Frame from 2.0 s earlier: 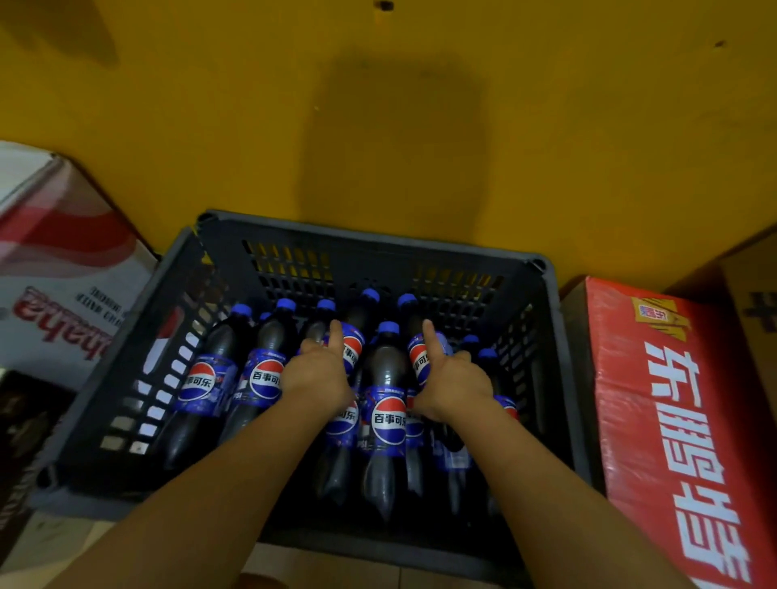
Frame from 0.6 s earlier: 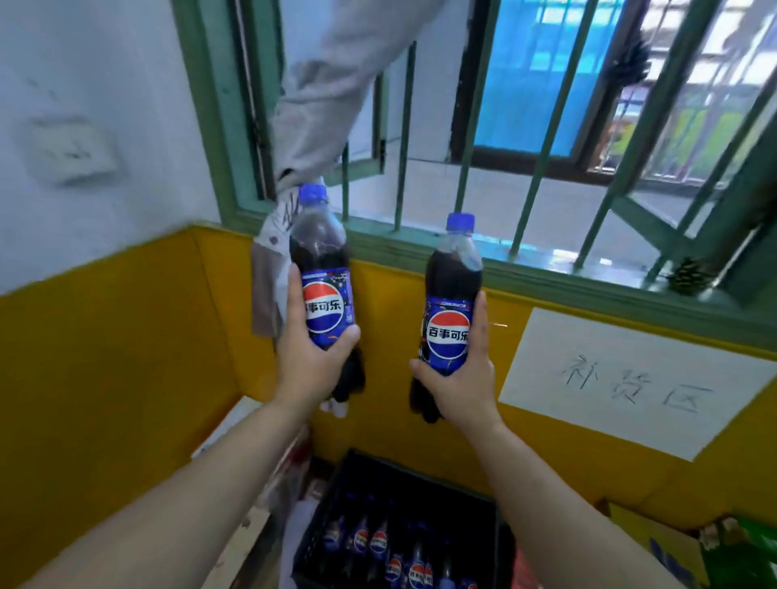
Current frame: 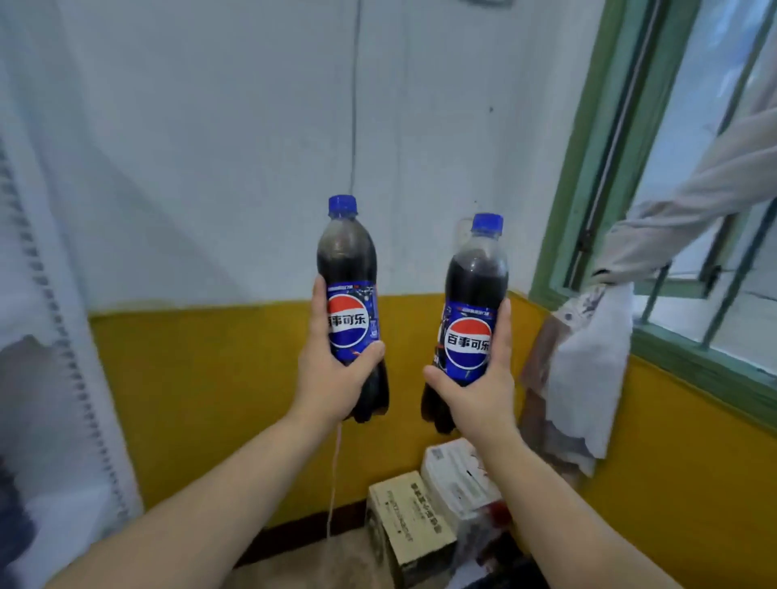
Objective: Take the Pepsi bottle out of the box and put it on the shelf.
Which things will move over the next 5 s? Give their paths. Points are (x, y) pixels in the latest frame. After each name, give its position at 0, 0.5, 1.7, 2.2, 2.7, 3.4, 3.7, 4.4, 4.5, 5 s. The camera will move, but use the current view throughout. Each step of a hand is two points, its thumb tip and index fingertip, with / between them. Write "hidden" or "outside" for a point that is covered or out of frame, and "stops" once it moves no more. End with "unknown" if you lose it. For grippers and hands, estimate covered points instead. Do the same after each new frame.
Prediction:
Pepsi bottle with blue cap: (351, 312) outside outside outside outside outside outside outside outside outside
Pepsi bottle with blue cap: (470, 327) outside outside outside outside outside outside outside stops
right hand: (426, 366)/(507, 302) outside outside outside outside outside outside outside outside outside

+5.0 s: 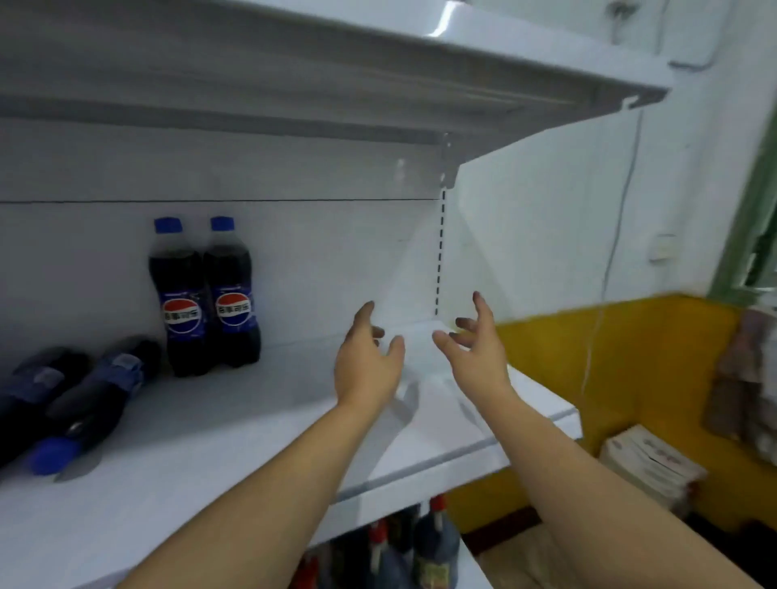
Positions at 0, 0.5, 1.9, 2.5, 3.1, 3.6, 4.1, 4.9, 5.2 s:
left hand: (397, 331)/(369, 297) outside outside outside outside outside outside outside outside
right hand: (436, 328)/(475, 288) outside outside outside outside outside outside outside outside

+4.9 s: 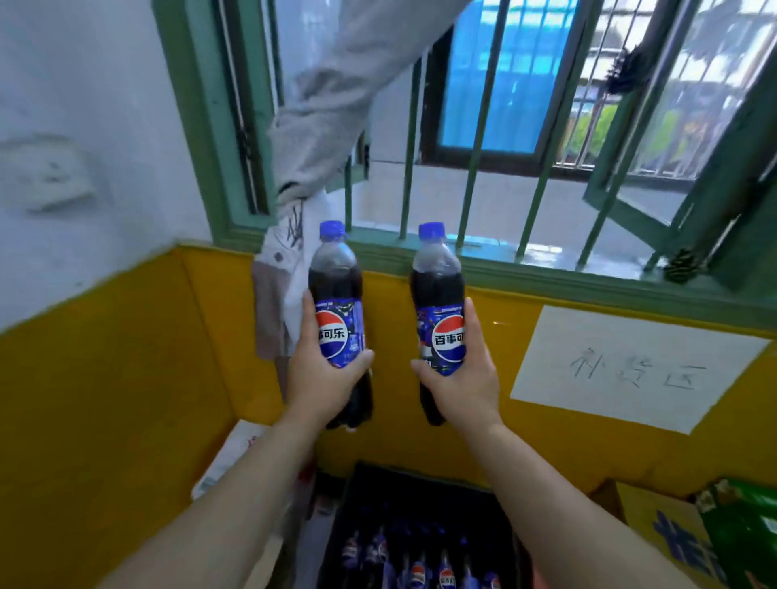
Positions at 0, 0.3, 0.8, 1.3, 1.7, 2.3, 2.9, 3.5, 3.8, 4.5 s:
Pepsi bottle with blue cap: (339, 325) (249, 332) hidden hidden hidden hidden hidden hidden hidden hidden
Pepsi bottle with blue cap: (441, 325) (395, 302) hidden hidden hidden hidden hidden hidden hidden hidden
left hand: (371, 354)/(307, 287) (304, 352)/(179, 269) unknown
right hand: (411, 362)/(468, 296) (352, 349)/(418, 256) unknown

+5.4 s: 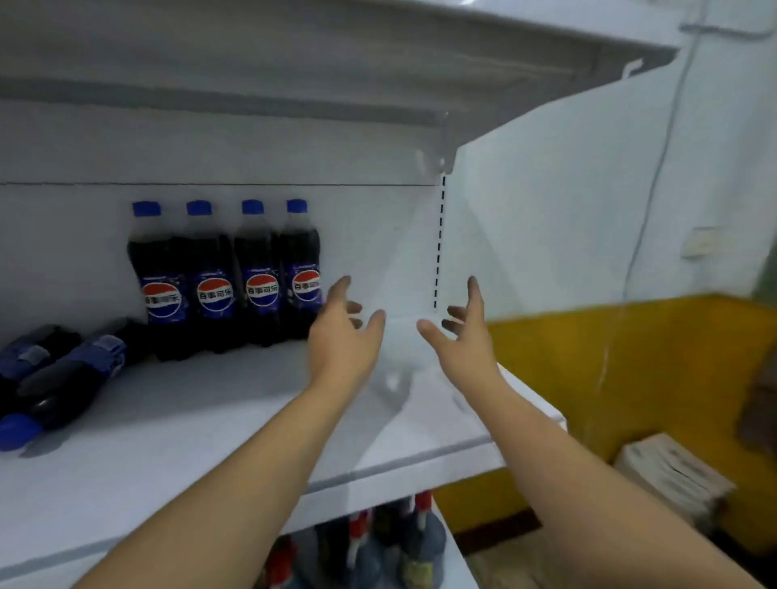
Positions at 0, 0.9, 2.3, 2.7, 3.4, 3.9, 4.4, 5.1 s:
left hand: (379, 308)/(349, 272) outside outside outside outside outside outside outside
right hand: (417, 319)/(471, 273) outside outside outside outside outside outside outside

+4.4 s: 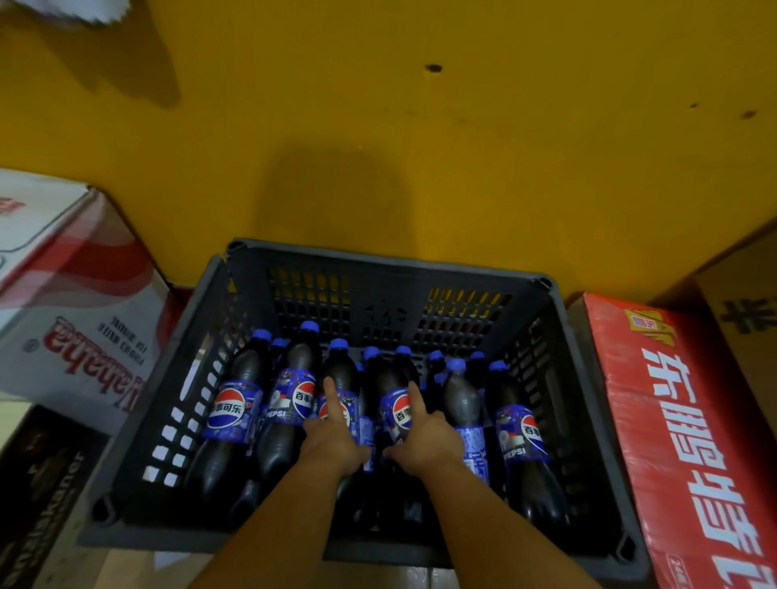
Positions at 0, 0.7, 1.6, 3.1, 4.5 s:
Pepsi bottle with blue cap: (396, 410) (414, 395) hidden hidden hidden
left hand: (370, 448)/(324, 374) (375, 417)/(313, 377) unknown
right hand: (386, 450)/(418, 379) (390, 431)/(424, 386) unknown

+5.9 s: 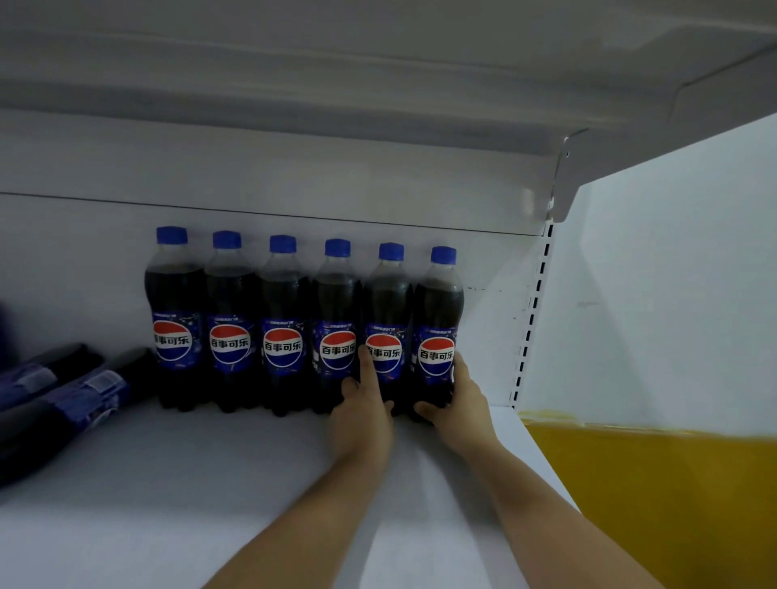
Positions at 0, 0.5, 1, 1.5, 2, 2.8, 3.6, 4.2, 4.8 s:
left hand: (389, 392)/(357, 340) (390, 403)/(354, 341) (612, 507)/(538, 399) unknown
right hand: (417, 410)/(445, 350) (419, 402)/(465, 355) (630, 510)/(719, 460) unknown

